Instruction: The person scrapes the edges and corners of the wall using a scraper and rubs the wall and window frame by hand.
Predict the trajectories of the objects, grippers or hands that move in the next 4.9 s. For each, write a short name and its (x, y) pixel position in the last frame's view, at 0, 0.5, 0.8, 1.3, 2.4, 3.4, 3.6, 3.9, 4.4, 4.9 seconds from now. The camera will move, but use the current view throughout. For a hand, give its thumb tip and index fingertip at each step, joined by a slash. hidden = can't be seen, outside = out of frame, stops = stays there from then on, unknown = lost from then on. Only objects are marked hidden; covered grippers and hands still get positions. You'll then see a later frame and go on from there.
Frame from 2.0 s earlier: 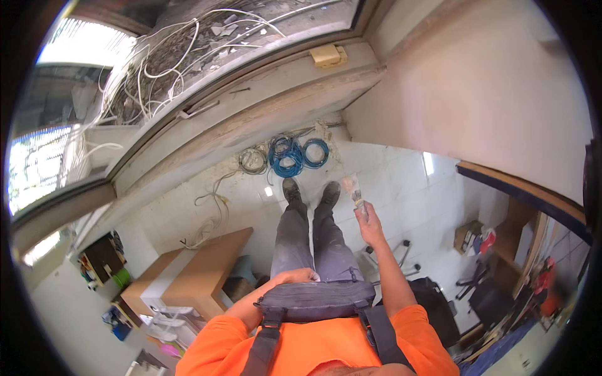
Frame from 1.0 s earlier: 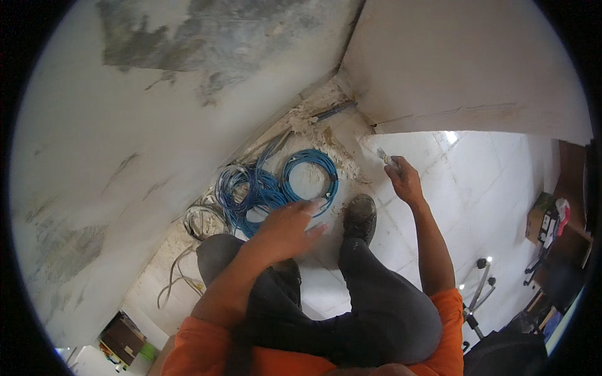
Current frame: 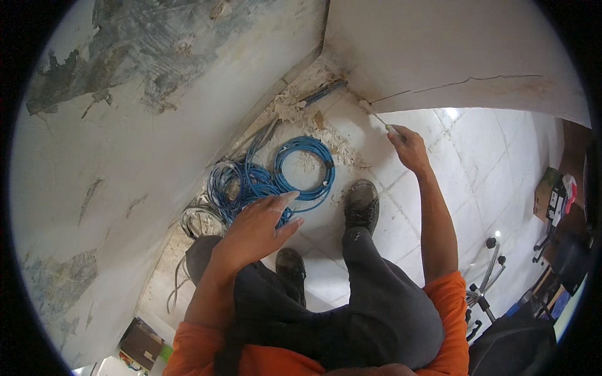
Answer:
metal paint scraper: (383, 123) (390, 126) (394, 139) (378, 134) (397, 132) (390, 136) (385, 143) (383, 133) (394, 126) (402, 148)
left hand: (298, 222)/(289, 194) (300, 221)/(290, 193) (295, 224)/(286, 195) (291, 224)/(283, 196) stops
right hand: (390, 134)/(391, 127) (397, 137)/(399, 131) (398, 152)/(400, 147) (378, 143)/(380, 129) (401, 148)/(404, 134) (392, 155)/(396, 141) (390, 163)/(392, 148) (387, 146)/(388, 131) (399, 140)/(401, 127) (408, 167)/(411, 153)

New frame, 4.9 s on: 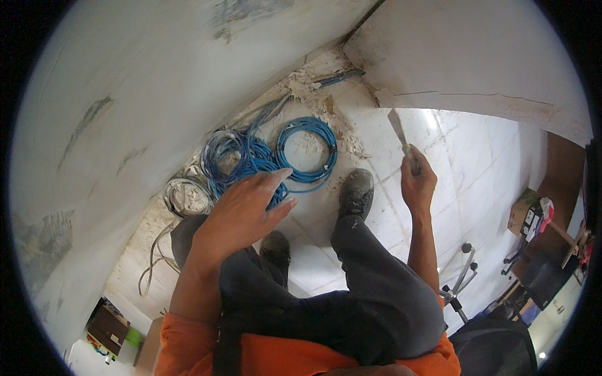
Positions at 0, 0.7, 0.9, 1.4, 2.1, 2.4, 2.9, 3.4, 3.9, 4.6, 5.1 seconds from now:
metal paint scraper: (403, 140) (384, 101) (381, 99) (422, 108) (402, 108) (409, 126) (394, 120) (402, 113) (395, 138) (362, 119) (367, 109)
left hand: (292, 202)/(283, 171) (298, 193)/(287, 168) (300, 193)/(288, 169) (304, 185)/(292, 159) (283, 189)/(274, 163) (290, 188)/(280, 162) (293, 188)/(283, 162) (300, 181)/(286, 158) (358, 203)/(343, 193) (340, 193)/(327, 186) (346, 193)/(335, 185)
right hand: (406, 158)/(410, 146) (389, 110)/(391, 106) (388, 109)/(391, 105) (433, 120)/(434, 116) (407, 125)/(411, 115) (412, 144)/(416, 135) (402, 137)/(407, 127) (411, 117)/(415, 113) (420, 141)/(417, 135) (363, 121)/(352, 121) (375, 103)/(365, 102)

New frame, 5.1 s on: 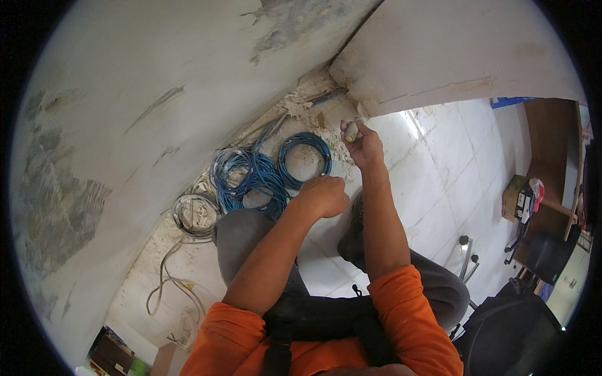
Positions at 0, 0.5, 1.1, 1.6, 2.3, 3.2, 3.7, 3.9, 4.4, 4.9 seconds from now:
metal paint scraper: (354, 126) (370, 118) (381, 133) (390, 119) (389, 124) (381, 126) (377, 100) (390, 98) (413, 119) (404, 119)
left hand: (344, 198)/(333, 194) (347, 196)/(337, 192) (351, 201)/(341, 196) (334, 206)/(327, 203) (303, 217)/(296, 204) (319, 209)/(313, 197) (353, 202)/(352, 195) (359, 200)/(361, 195) (342, 201)/(343, 193) (312, 198)/(309, 188)
right hand: (360, 120)/(351, 120) (379, 116)/(370, 112) (383, 143)/(379, 142) (404, 142)/(396, 121) (389, 133)/(395, 130) (388, 138)/(390, 128) (389, 109)/(389, 106) (401, 108)/(402, 104) (429, 132)/(429, 121) (409, 134)/(410, 123)

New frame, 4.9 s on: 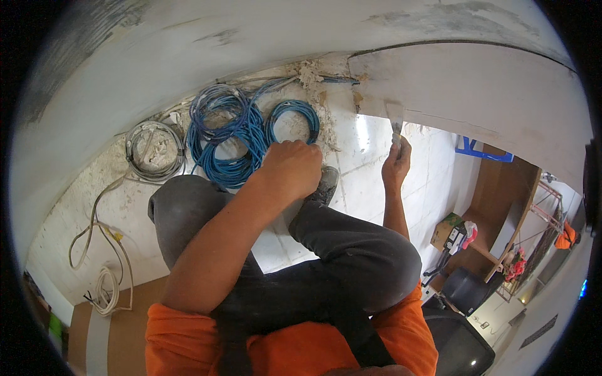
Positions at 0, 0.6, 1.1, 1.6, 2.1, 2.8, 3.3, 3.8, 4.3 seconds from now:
metal paint scraper: (397, 131) (389, 142) (422, 123) (414, 141) (413, 138) (423, 138) (420, 169) (415, 124) (426, 142)
left hand: (309, 169)/(303, 158) (318, 165)/(309, 156) (326, 166)/(317, 156) (314, 163)/(305, 154) (310, 163)/(300, 155) (317, 161)/(305, 154) stops
right hand: (396, 144)/(400, 136) (394, 154)/(399, 148) (426, 128)/(431, 131) (410, 155)/(409, 149) (407, 152)/(409, 149) (421, 148)/(430, 139) (416, 179)/(424, 174) (414, 142)/(421, 132) (421, 152)/(426, 148)

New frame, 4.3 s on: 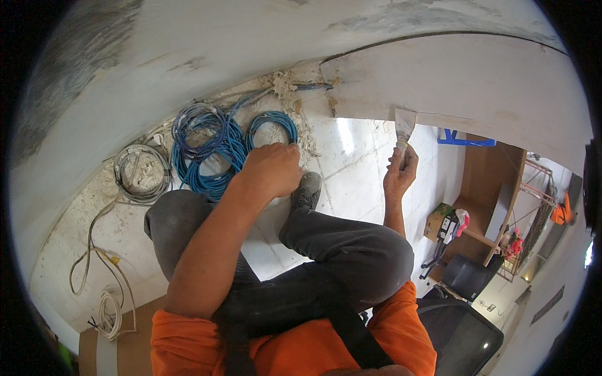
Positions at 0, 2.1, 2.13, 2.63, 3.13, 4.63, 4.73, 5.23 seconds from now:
metal paint scraper: (403, 138) (424, 157) (418, 159) (399, 183) (395, 175) (379, 132) (382, 132) (389, 125)
left hand: (294, 170)/(285, 162) (311, 145)/(300, 131) (313, 144)/(301, 129) (322, 153)/(314, 148) (325, 164)/(315, 156) (303, 161)/(292, 149) stops
right hand: (398, 149)/(404, 144) (425, 184)/(419, 176) (421, 187)/(416, 179) (397, 207)/(403, 195) (399, 199)/(392, 195) (378, 141)/(384, 136) (380, 140)/(384, 136) (387, 134)/(390, 133)

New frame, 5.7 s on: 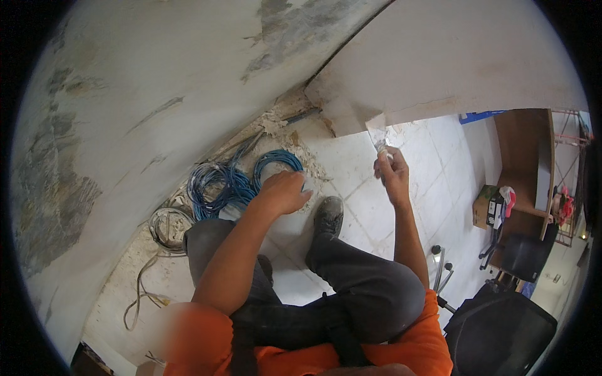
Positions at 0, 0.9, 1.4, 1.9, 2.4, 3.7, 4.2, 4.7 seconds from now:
metal paint scraper: (380, 143) (402, 142) (409, 127) (412, 131) (423, 142) (425, 157) (386, 161) (376, 172)
right hand: (384, 154)/(380, 152) (400, 151)/(406, 144) (410, 136)/(415, 130) (413, 140)/(419, 132) (423, 149)/(428, 142) (422, 162)/(423, 160) (384, 171)/(382, 168) (377, 179)/(375, 175)

